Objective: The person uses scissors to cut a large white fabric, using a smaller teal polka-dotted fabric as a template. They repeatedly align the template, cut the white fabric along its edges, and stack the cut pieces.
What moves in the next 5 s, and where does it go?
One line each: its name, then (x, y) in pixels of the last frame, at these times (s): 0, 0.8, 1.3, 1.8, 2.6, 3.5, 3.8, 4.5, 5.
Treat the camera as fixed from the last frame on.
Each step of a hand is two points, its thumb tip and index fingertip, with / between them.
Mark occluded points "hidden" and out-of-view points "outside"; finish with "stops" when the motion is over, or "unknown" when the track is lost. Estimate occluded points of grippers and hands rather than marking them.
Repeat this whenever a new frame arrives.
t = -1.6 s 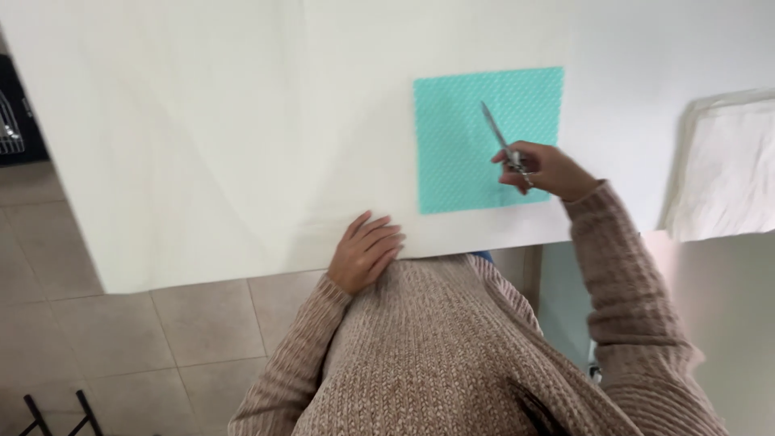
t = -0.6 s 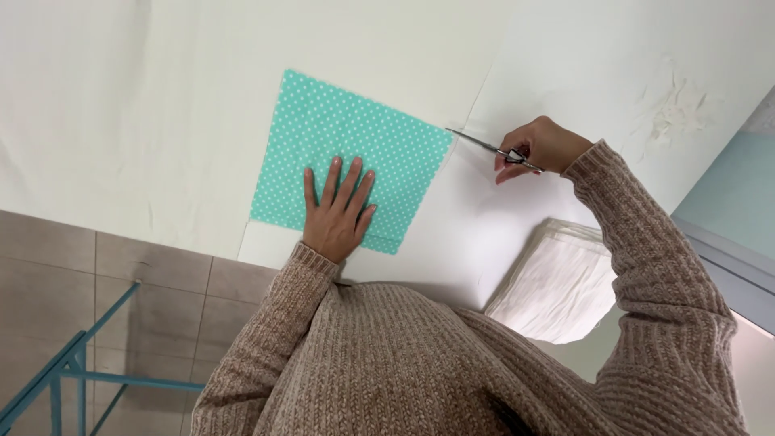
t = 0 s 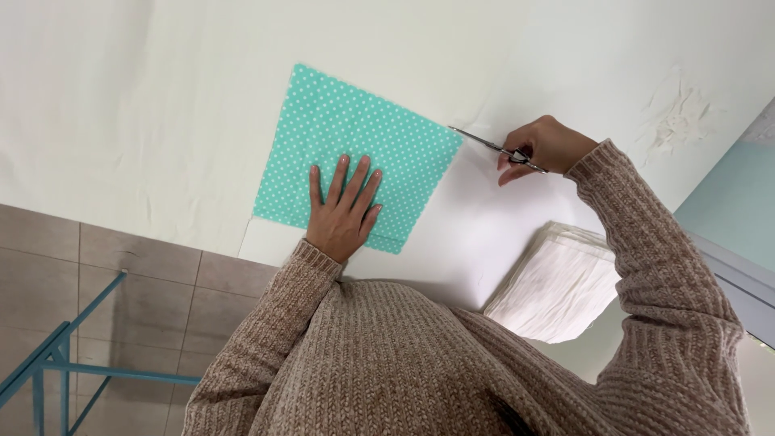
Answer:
metal scissors: (503, 150) (498, 143) (486, 139) (477, 138) (462, 134) (445, 125) (434, 119) (418, 110) (405, 103)
right hand: (505, 185)/(506, 164) (501, 177)/(502, 156) (487, 176)/(492, 155) (483, 172)/(486, 158) (462, 169)/(466, 152) (446, 162)/(454, 147) (437, 159)/(443, 141) (420, 153)/(426, 133) (409, 147)/(416, 130)

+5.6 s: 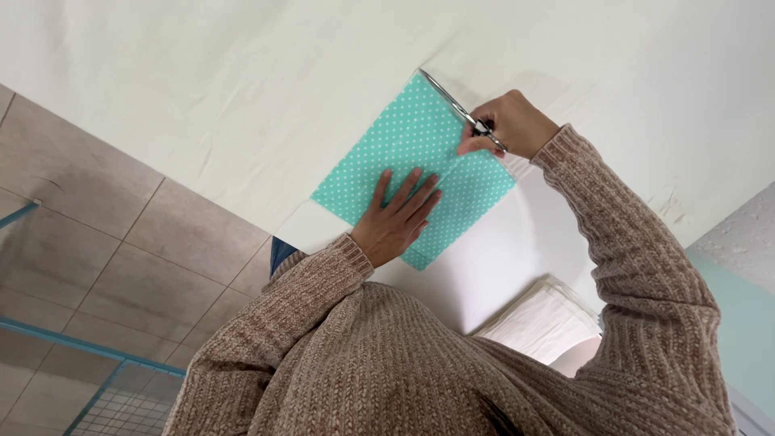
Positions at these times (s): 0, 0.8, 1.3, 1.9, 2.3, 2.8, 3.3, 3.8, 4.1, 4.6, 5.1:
metal scissors: (470, 117) (461, 112) (531, 173) (474, 259) (342, 282) (280, 310) (217, 271) (182, 238) stops
teal polka-dot fabric square: (417, 171) (417, 171) (442, 175) (340, 205) (257, 225) (302, 211) (279, 182) stops
left hand: (427, 214)/(443, 186) (426, 218)/(443, 191) (373, 170)/(390, 150) (338, 252)/(355, 233) (275, 262)/(276, 251) (295, 242)/(296, 239) (129, 159)/(137, 135) (182, 190)/(184, 192) (184, 191)/(185, 195) (184, 197)/(182, 200) (184, 199)/(183, 204)
right hand: (461, 156)/(470, 143) (454, 147)/(463, 136) (509, 180)/(517, 160) (450, 260)/(458, 250) (323, 277)/(337, 267) (251, 319)/(283, 298) (184, 279)/(193, 277) (147, 245)/(152, 253) (147, 255)/(148, 264) (147, 251)/(152, 261) (147, 244)/(154, 256)

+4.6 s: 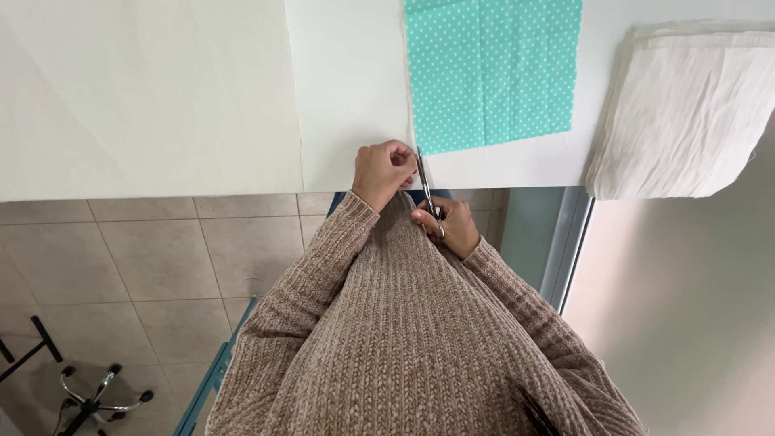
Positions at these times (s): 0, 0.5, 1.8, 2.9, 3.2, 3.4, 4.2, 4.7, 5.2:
metal scissors: (430, 196) (429, 192) (427, 159) (428, 133) (427, 120) (426, 116) (429, 96) (428, 81) (457, 115)
thin white fabric strip: (412, 131) (415, 127) (423, 123) (427, 122) (426, 121) (426, 118) (424, 105) (425, 97) hidden
left hand: (415, 160)/(414, 164) (417, 161)/(417, 165) (423, 170)/(418, 173) (425, 179)/(422, 178) (425, 181)/(422, 181) (425, 183)/(422, 181) (428, 191)/(424, 189) (430, 191)/(426, 190) (427, 200)/(424, 197)
right hand: (413, 213)/(419, 221) (411, 207)/(418, 216) (423, 171)/(428, 192) (427, 149)/(434, 171) (425, 137)/(432, 160) (424, 134)/(431, 155) (427, 113)/(433, 135) (424, 95)/(431, 120) (443, 145)/(452, 145)

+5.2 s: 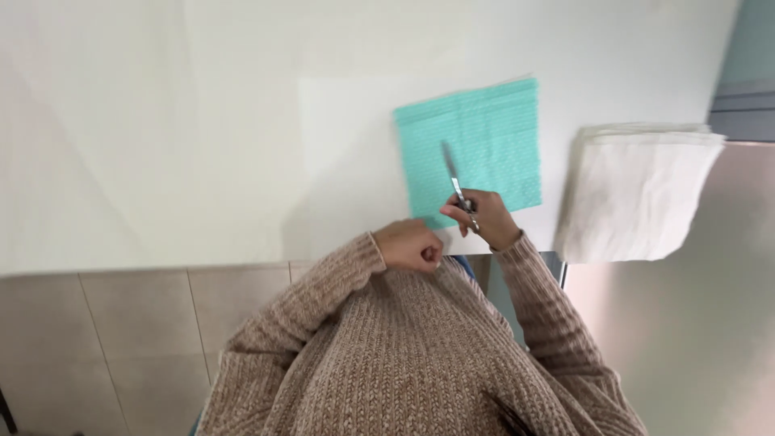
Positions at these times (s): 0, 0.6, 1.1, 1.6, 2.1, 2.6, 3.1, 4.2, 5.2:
metal scissors: (458, 191) (533, 142) (528, 71) (534, 197) stops
teal polka-dot fabric square: (472, 153) (472, 153) (372, 152) (378, 176) (550, 272) (547, 312) (549, 303) (579, 338) (469, 263)
white fabric square: hidden hidden hidden (429, 132) (560, 280) hidden hidden (608, 233) (608, 233)
left hand: (430, 261)/(427, 257) (481, 40)/(509, 23) (367, 122)/(350, 83) (381, 139)/(385, 130) (455, 252)/(461, 240) (485, 238)/(485, 227) (452, 319)/(453, 303) (480, 317)/(475, 305) (362, 191)/(365, 195)
right hand: (444, 211)/(452, 211) (517, 168)/(543, 135) (511, 118)/(518, 76) (422, 145)/(438, 113) (565, 270)/(578, 267) (575, 257)/(586, 257) (471, 323)/(473, 323) (515, 328)/(521, 329) (532, 200)/(537, 189)

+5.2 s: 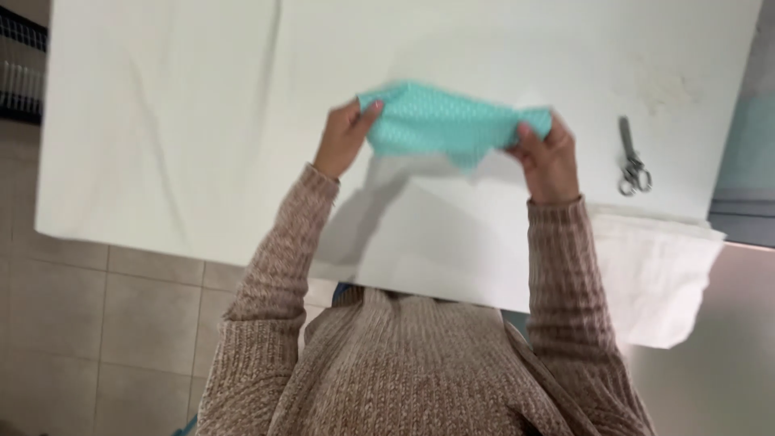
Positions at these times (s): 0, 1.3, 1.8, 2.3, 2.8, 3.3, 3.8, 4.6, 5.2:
teal polka-dot fabric square: (451, 125) (435, 156) (434, 176) (435, 191) (465, 205) stops
large white fabric: (248, 115) (281, 73) (283, 96) (266, 135) (262, 183) (260, 200) (315, 184) (347, 168) (314, 148)
left hand: (377, 108)/(379, 117) (360, 138)/(359, 114) (263, 110)/(246, 85) (266, 69)/(249, 41) (210, 157)/(193, 127) (122, 237)/(132, 230) (250, 113)/(225, 87) (326, 129)/(311, 88) (226, 188)/(216, 185)
right hand: (521, 128)/(525, 121) (487, 182)/(486, 191) (489, 200)/(490, 207) (492, 217)/(493, 220) (341, 281)/(358, 246) (361, 253)/(381, 214) (382, 260)/(398, 237) (265, 304)/(273, 286) (373, 184)/(345, 169)

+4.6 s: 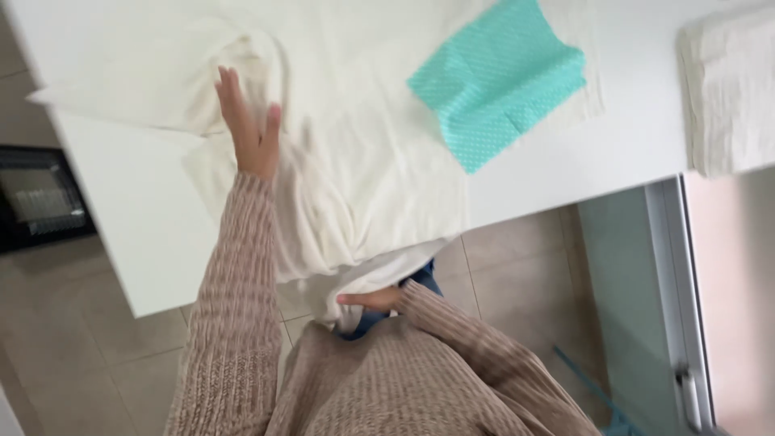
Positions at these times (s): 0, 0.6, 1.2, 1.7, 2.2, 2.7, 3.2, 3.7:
teal polka-dot fabric square: (499, 85) (499, 85) (499, 85) (414, 130) (530, 129) (569, 254) (373, 210) (363, 191)
large white fabric: (327, 133) (280, 140) (235, 147) (228, 159) (189, 219) stops
left hand: (279, 111)/(234, 79) (234, 227)/(225, 229) (261, 139)/(224, 113) (338, 194)/(315, 167) (342, 206)/(328, 180) (449, 218)/(438, 184) (322, 221)/(361, 173) (270, 212)/(312, 159)
right hand: (339, 300)/(336, 278) (358, 141)/(322, 143) (450, 114)/(459, 81) (487, 130)/(501, 104) (610, 132)/(624, 116) (635, 229)/(652, 224) (453, 185)/(479, 134) (447, 192)/(466, 143)

